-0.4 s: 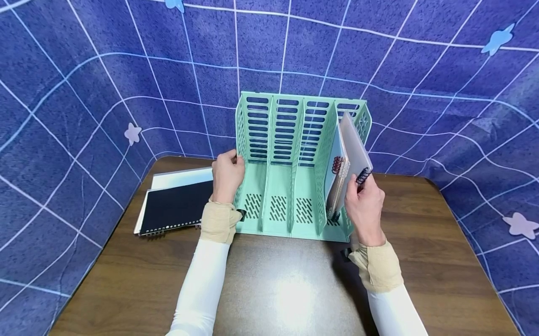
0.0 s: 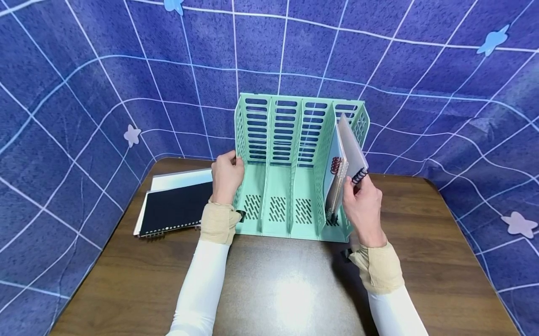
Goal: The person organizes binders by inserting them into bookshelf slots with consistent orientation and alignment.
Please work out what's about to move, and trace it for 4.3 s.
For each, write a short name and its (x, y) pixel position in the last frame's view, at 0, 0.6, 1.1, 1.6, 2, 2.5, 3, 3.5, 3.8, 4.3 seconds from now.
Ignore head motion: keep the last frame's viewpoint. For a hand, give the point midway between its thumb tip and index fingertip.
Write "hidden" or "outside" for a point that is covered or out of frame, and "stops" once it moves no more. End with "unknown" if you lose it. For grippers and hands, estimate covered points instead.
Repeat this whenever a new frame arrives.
right hand: (344, 180) (341, 191) (335, 192) (336, 192) (336, 188) (365, 174) (363, 174) (348, 181) (342, 184) (343, 185)

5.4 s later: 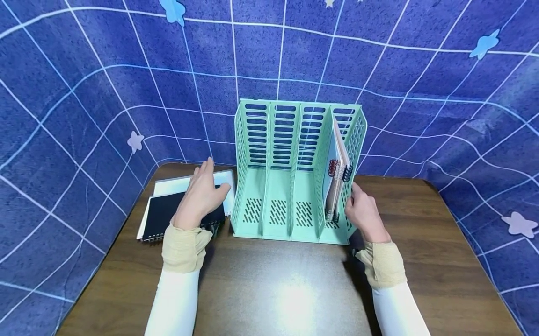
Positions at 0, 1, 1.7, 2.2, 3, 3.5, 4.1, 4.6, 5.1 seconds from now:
black spiral notebook: (170, 213) (183, 207) (183, 209) (183, 208) (173, 203) (177, 179) (164, 181) (188, 178) (224, 178)
left hand: (211, 169) (205, 218) (207, 218) (206, 215) (193, 201) (162, 176) (134, 171) (159, 171) (189, 164)

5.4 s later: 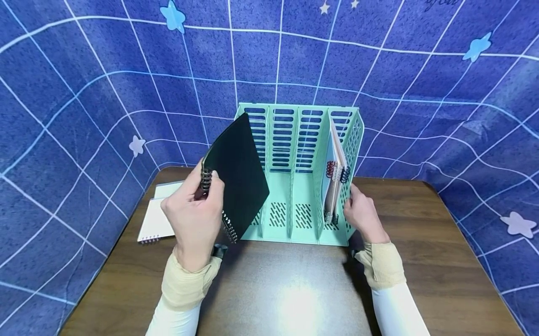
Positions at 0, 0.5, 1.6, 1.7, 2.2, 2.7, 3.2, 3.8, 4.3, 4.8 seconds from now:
black spiral notebook: (236, 176) (261, 175) (298, 176) (299, 176) (302, 172) stops
left hand: (205, 164) (233, 159) (281, 160) (283, 159) (287, 159) (289, 158) (292, 158) (292, 161) (293, 165) (294, 167)

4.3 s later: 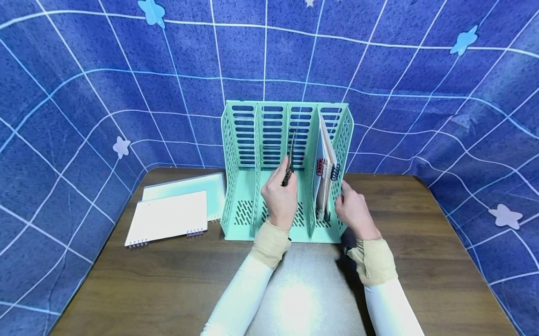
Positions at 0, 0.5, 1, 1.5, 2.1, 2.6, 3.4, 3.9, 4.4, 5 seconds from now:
left hand: (283, 163) (284, 166) (281, 169) (282, 175) (280, 172) (282, 167) (241, 162) (201, 170) (179, 185) (189, 206)

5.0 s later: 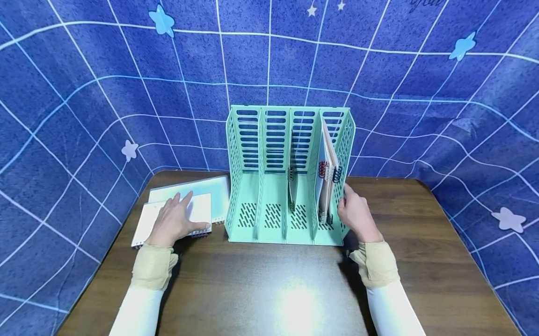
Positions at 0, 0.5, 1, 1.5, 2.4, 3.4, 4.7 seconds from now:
pale pink notebook with purple rings: (173, 217) (173, 217) (173, 217) (173, 217) (175, 214) (175, 210) (175, 201)
left hand: (195, 208) (193, 220) (188, 226) (187, 225) (188, 225) (179, 222) (169, 201)

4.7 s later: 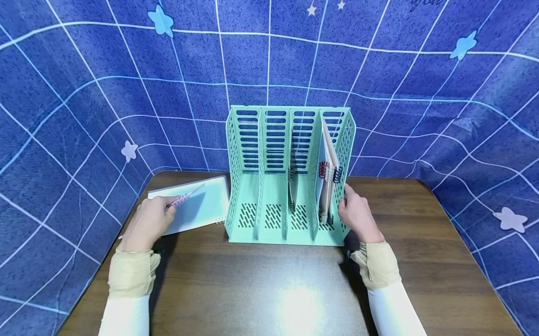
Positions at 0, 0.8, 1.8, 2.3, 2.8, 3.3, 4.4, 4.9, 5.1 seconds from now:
pale pink notebook with purple rings: (174, 202) (177, 193) (184, 189) (187, 189) (191, 185) (201, 183) (241, 183) (262, 183) (268, 183)
left hand: (169, 201) (167, 193) (168, 186) (168, 182) (170, 179) (178, 181) (224, 190) (245, 189) (252, 190)

